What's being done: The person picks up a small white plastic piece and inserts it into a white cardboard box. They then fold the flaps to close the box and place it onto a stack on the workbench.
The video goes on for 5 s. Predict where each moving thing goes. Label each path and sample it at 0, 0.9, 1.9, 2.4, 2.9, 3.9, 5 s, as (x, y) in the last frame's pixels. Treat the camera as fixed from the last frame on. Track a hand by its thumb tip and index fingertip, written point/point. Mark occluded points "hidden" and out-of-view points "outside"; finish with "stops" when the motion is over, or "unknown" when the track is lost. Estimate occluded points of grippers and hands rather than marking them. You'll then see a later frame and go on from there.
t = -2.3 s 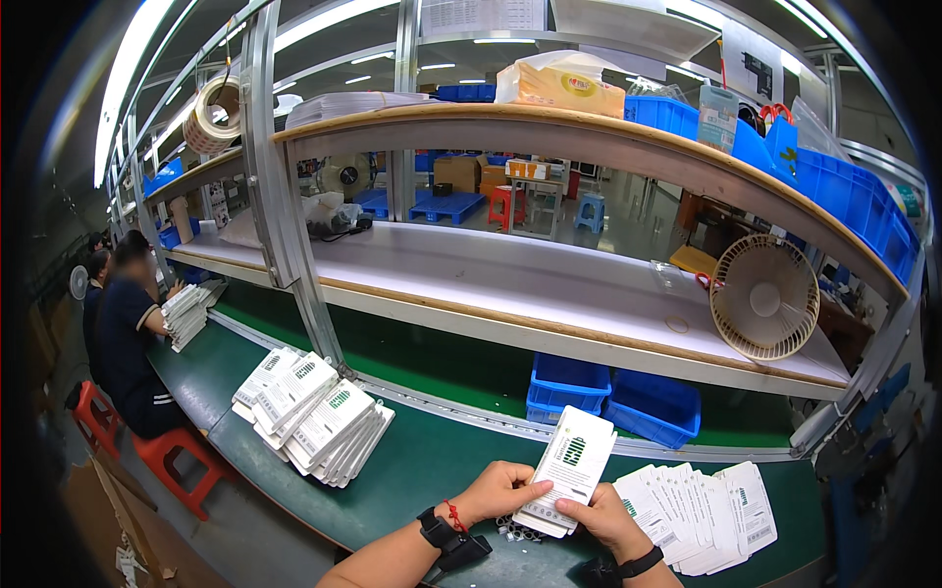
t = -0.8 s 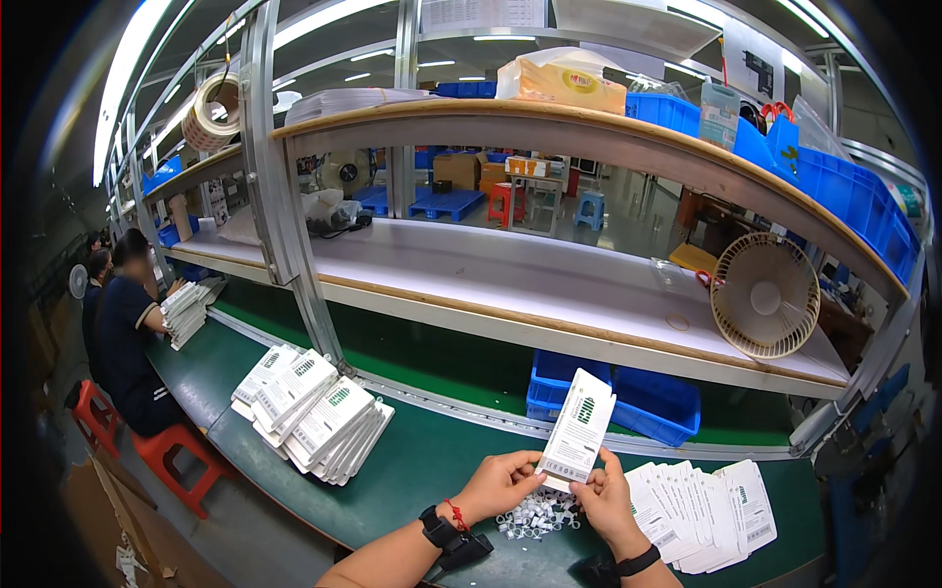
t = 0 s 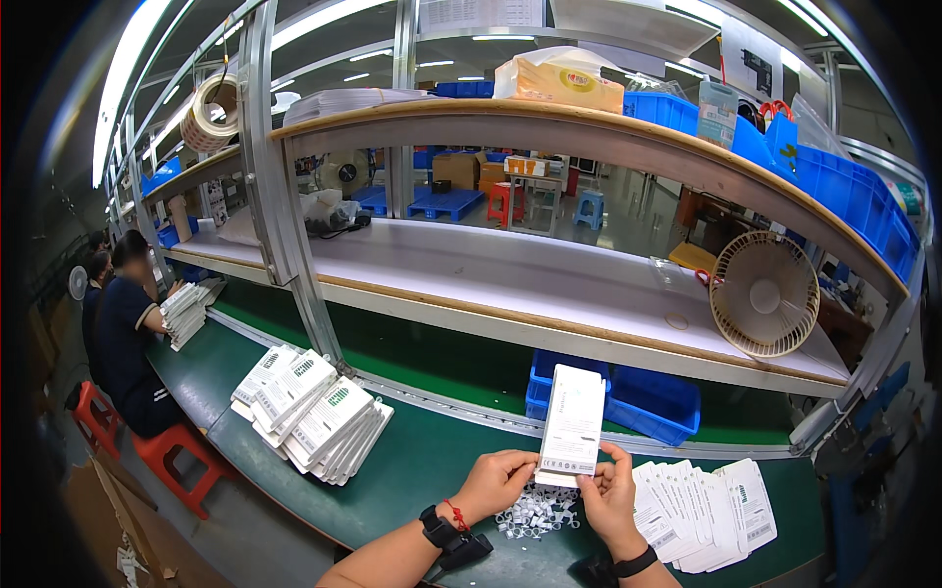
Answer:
white cardboard box with green logo: (571, 425) (570, 432) (560, 441) (564, 447) (564, 448) (560, 446) (568, 440)
left hand: (532, 467)/(540, 455) (545, 487)/(549, 467) (538, 489)/(537, 476) (535, 492)/(535, 480) (517, 474)/(525, 459) (517, 479)/(521, 473) unknown
right hand: (579, 480)/(601, 447) (590, 477)/(604, 450) (593, 479)/(594, 478) (604, 476)/(604, 471) (601, 477)/(603, 479) stops

